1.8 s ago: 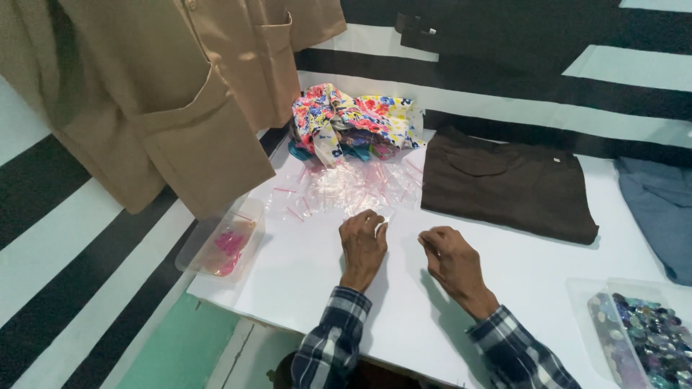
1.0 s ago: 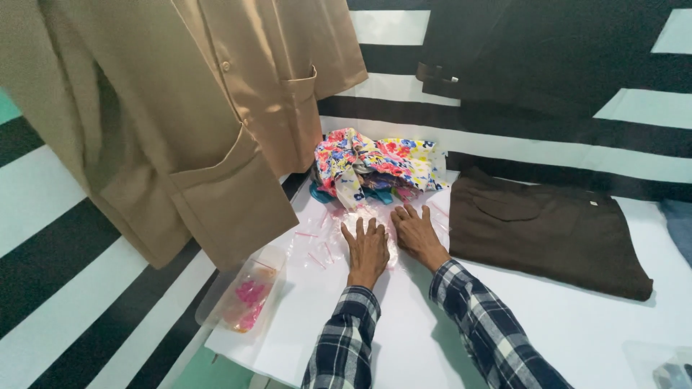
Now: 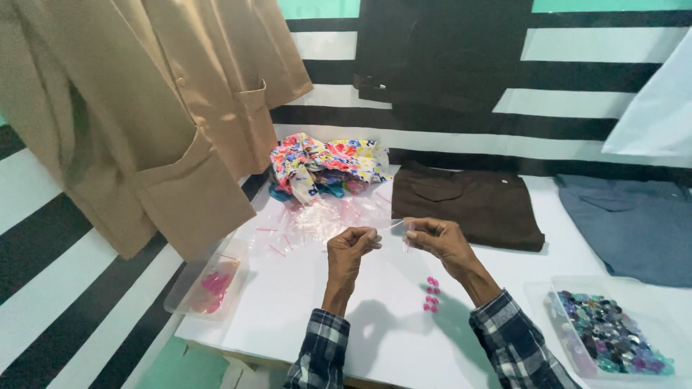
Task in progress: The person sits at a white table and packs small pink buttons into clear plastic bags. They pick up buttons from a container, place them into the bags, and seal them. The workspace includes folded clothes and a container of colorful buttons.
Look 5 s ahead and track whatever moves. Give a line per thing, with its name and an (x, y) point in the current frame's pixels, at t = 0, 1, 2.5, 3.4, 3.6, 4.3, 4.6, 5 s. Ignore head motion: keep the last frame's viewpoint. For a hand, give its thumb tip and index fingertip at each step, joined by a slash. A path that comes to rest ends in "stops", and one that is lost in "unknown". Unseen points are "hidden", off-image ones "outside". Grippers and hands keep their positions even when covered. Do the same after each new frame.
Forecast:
small clear zip bag: (398, 230) (419, 248) (399, 252) (393, 250) (392, 251) (400, 239) stops
left hand: (377, 232)/(376, 230) (399, 250)/(386, 241) (395, 252)/(395, 244) (385, 255)/(387, 250) (382, 252)/(387, 243) (397, 245)/(400, 229) (396, 244)/(393, 242) (391, 236)/(393, 236)
right hand: (405, 235)/(404, 223) (413, 246)/(418, 239) (404, 250)/(404, 244) (403, 248)/(401, 240) (399, 254)/(395, 246) (411, 243)/(406, 237) (406, 238)/(399, 229) (406, 239)/(402, 238)

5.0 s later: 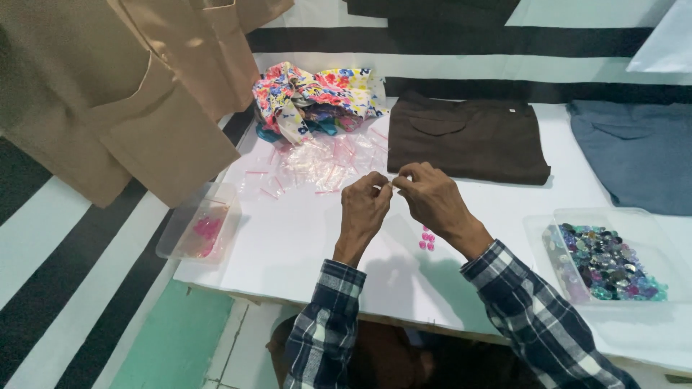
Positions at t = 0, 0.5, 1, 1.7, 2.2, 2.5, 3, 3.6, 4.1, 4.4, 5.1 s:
small clear zip bag: (393, 191) (387, 199) (387, 200) (386, 201) stops
left hand: (385, 185)/(388, 184) (380, 198)/(384, 191) (375, 194)/(382, 188) (380, 197)/(381, 191) (377, 200)/(381, 194) (380, 197)/(384, 191) (378, 200)/(382, 189) (376, 202)/(380, 190) (375, 201)/(379, 192) stops
right hand: (402, 188)/(397, 187) (402, 197)/(392, 196) (398, 207)/(393, 207) (393, 210)/(390, 203) (401, 208)/(392, 204) (393, 215)/(387, 199) (404, 210)/(394, 205) (404, 210)/(389, 204) (401, 205)/(385, 201) (405, 205)/(391, 203) (397, 215)/(385, 207)

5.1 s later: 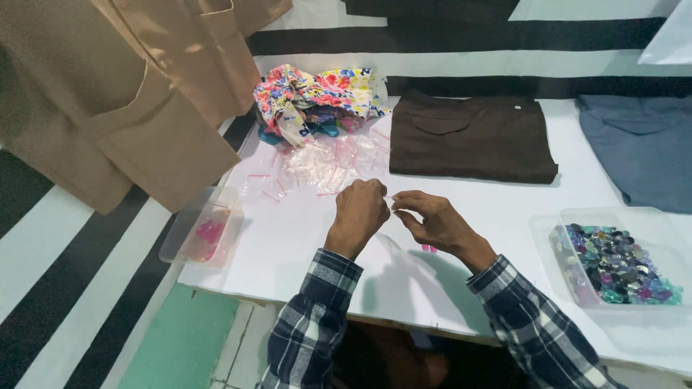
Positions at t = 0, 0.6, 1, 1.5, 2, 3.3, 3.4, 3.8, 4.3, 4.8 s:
small clear zip bag: (389, 205) (402, 214) (400, 215) (403, 216) (400, 211) (394, 223) (396, 222) (399, 220) (390, 225) (397, 225)
pink button: (434, 250) (434, 250) (433, 236) (405, 203) (398, 201) hidden hidden hidden hidden hidden
pink button: (426, 247) (426, 247) (426, 247) (426, 247) (426, 247) (426, 236) (422, 227) (401, 208) (401, 209) hidden
left hand: (376, 203)/(381, 196) (393, 198)/(390, 194) (389, 200)/(391, 202) (393, 194)/(391, 193) (393, 201)/(395, 192) (383, 203)/(389, 201) (385, 204)/(389, 198) (397, 202)/(395, 196) stops
right hand: (399, 215)/(387, 206) (433, 223)/(426, 215) (432, 242)/(431, 235) (411, 208)/(405, 197) (407, 209)/(404, 200) (429, 243)/(423, 237) (426, 231)/(418, 223) (409, 216)/(397, 206) (408, 216)/(405, 207) (405, 216)/(397, 210)

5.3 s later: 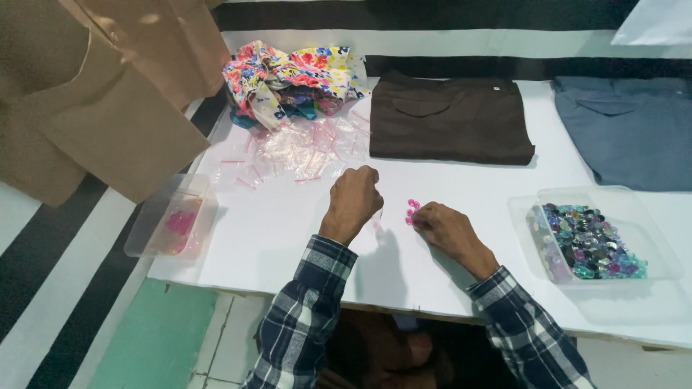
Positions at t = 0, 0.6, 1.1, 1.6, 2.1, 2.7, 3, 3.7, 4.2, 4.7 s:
pink button: (415, 221) (393, 200) (385, 205) (384, 206) hidden hidden hidden hidden hidden hidden
pink button: (409, 220) hidden hidden hidden hidden (408, 221) (404, 216) (381, 203) hidden hidden
left hand: (368, 196)/(372, 185) (376, 193)/(373, 189) (382, 188)/(369, 192) (373, 188)/(368, 192) (378, 185)/(370, 186) (361, 194)/(358, 192) (362, 197)/(359, 192) (376, 194)/(367, 189) (360, 193)/(353, 186) (364, 199)/(361, 193)
right hand: (418, 228)/(413, 219) (396, 204)/(394, 194) (388, 211)/(382, 200) (387, 209)/(380, 202) (392, 207)/(384, 199) (409, 229)/(405, 220) (405, 219)/(402, 210) (388, 207)/(383, 201) (417, 198)/(412, 190) (416, 213)/(414, 206)

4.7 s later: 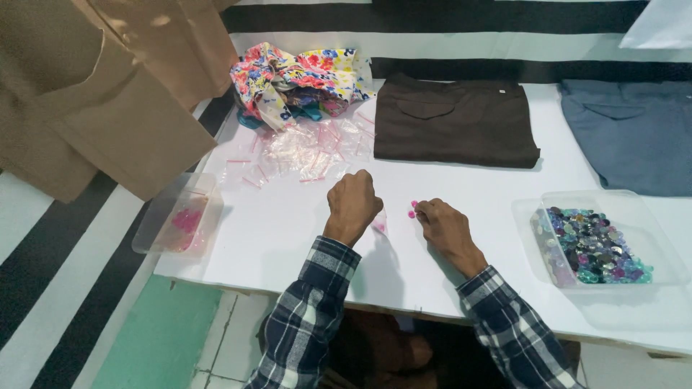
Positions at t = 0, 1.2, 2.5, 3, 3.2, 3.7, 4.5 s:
pink button: (412, 214) (412, 214) (386, 211) hidden hidden hidden hidden
pink button: (421, 208) (421, 208) (421, 208) (421, 208) (421, 208) (425, 209) (386, 208)
left hand: (367, 201)/(365, 195) (368, 198)/(365, 193) (388, 200)/(376, 197) (384, 195)/(376, 195) (371, 199)/(369, 196) (368, 207)/(367, 201) (380, 199)/(376, 197)
right hand: (419, 216)/(417, 209) (413, 205)/(402, 192) (393, 214)/(387, 208) (397, 213)/(391, 203) (433, 198)/(428, 190) (428, 211)/(425, 205) (394, 214)/(388, 207)

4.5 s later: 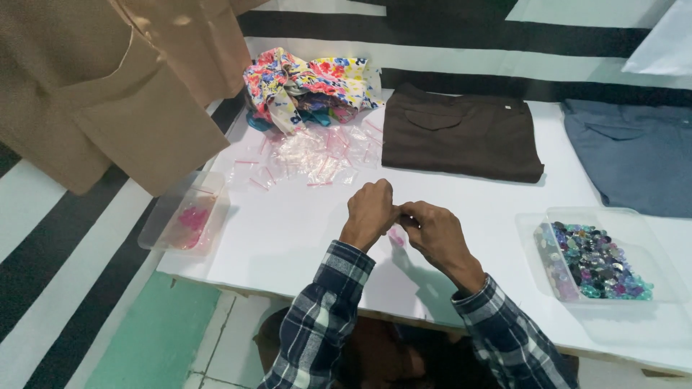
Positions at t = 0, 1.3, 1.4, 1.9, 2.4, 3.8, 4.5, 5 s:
small clear zip bag: (396, 230) (394, 231) (395, 230) (396, 236) (409, 232) (411, 229) (409, 208) (403, 208)
left hand: (389, 205)/(385, 203) (388, 204)/(383, 203) (387, 203)/(384, 202) (396, 214)/(403, 211) (405, 214)/(408, 198) (415, 216)/(417, 214) (394, 193)/(395, 193) (394, 211)/(392, 211)
right hand: (403, 220)/(397, 213) (398, 221)/(396, 216) (400, 223)/(397, 217) (404, 220)/(396, 201) (412, 214)/(409, 207) (416, 210)/(413, 209) (415, 221)/(414, 209) (417, 206)/(418, 199)

